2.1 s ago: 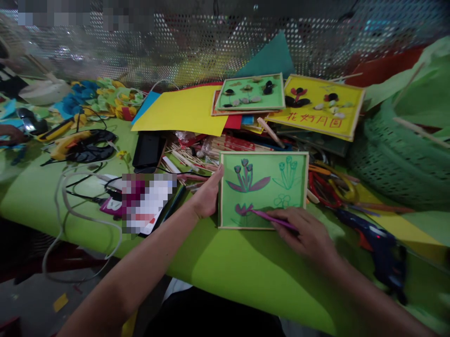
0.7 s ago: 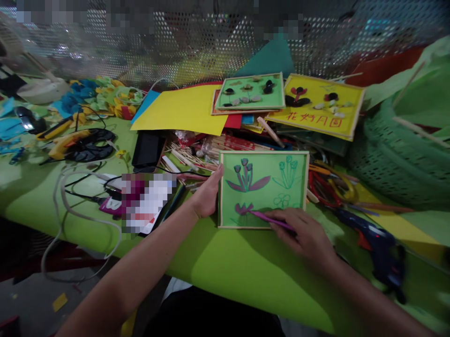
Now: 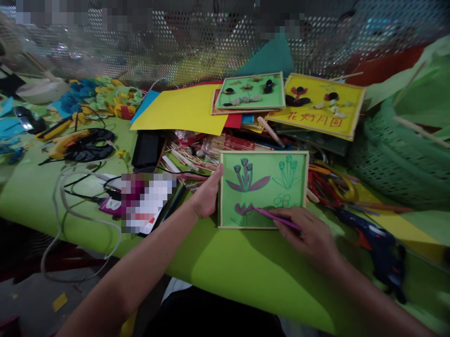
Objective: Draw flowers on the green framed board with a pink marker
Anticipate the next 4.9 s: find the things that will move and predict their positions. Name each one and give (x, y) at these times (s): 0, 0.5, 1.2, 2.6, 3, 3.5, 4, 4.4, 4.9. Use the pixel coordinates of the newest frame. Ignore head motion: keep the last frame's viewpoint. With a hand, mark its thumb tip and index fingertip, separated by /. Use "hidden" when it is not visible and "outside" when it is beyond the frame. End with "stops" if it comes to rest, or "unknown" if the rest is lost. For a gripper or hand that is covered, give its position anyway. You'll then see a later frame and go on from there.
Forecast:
pink marker: (277, 218) (269, 222) (276, 220) (275, 221) (273, 223) (269, 224) (274, 222) (271, 223) (276, 219)
right hand: (277, 220)/(269, 213) (272, 223)/(263, 218) (276, 221)/(269, 215) (277, 222)/(268, 216) (274, 223)/(266, 218) (271, 225)/(263, 220) (275, 223)/(267, 217) (272, 224)/(265, 219) (276, 221)/(268, 215)

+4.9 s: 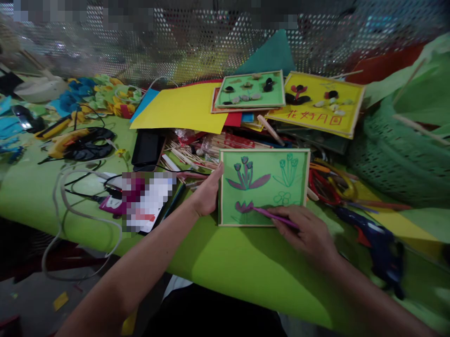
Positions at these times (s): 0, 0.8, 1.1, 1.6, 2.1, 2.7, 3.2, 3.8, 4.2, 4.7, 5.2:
green framed board with flower drawings: (264, 187) (264, 188) (263, 188) (264, 187) (265, 188) (260, 183) (257, 182) stops
pink marker: (276, 217) (276, 215) (277, 217) (274, 221) (274, 221) (284, 215) (270, 224) (267, 226) (269, 211) (268, 215) (268, 215)
right hand: (275, 218)/(268, 213) (276, 216)/(268, 209) (276, 218)/(268, 212) (275, 221)/(267, 217) (275, 222)/(266, 216) (283, 218)/(275, 211) (268, 224)/(258, 218) (266, 227)/(256, 222) (266, 213)/(259, 210) stops

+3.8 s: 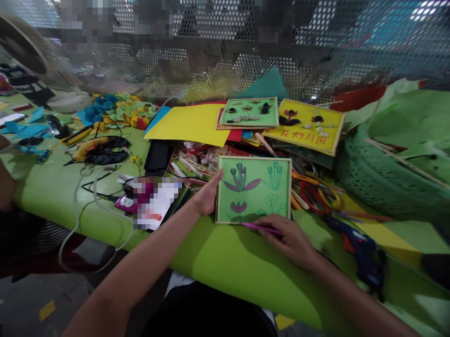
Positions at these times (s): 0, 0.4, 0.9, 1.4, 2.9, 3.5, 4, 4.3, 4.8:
pink marker: (262, 229) (264, 216) (263, 219) stops
right hand: (261, 230)/(253, 226) (261, 216)/(256, 214) (261, 220)/(255, 216) stops

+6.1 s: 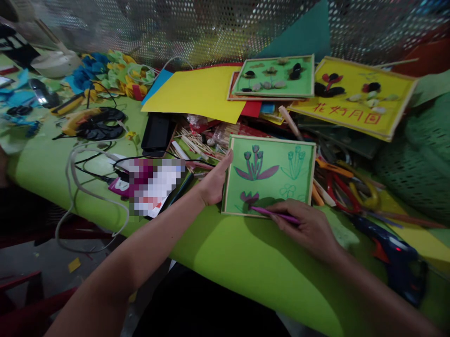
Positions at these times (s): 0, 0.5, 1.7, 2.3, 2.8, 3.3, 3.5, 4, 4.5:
right hand: (273, 214)/(265, 211) (279, 213)/(270, 210) (274, 210)/(276, 212) (274, 207)/(275, 209) (273, 206)/(274, 209) (271, 205)/(274, 208) (271, 206)/(274, 208) (273, 205)/(275, 208) (270, 203)/(273, 208)

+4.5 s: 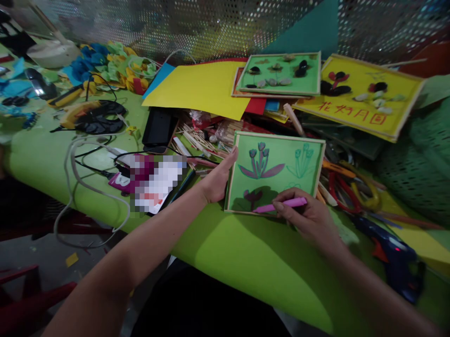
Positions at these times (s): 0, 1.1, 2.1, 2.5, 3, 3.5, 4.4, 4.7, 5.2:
pink marker: (280, 205) (278, 205) (280, 206) (289, 215) (287, 214) (283, 215) stops
right hand: (273, 201)/(276, 206) (271, 200)/(274, 204) (273, 201)/(277, 205) (284, 218)/(294, 215) (282, 213)/(276, 211) (278, 214)/(271, 211) stops

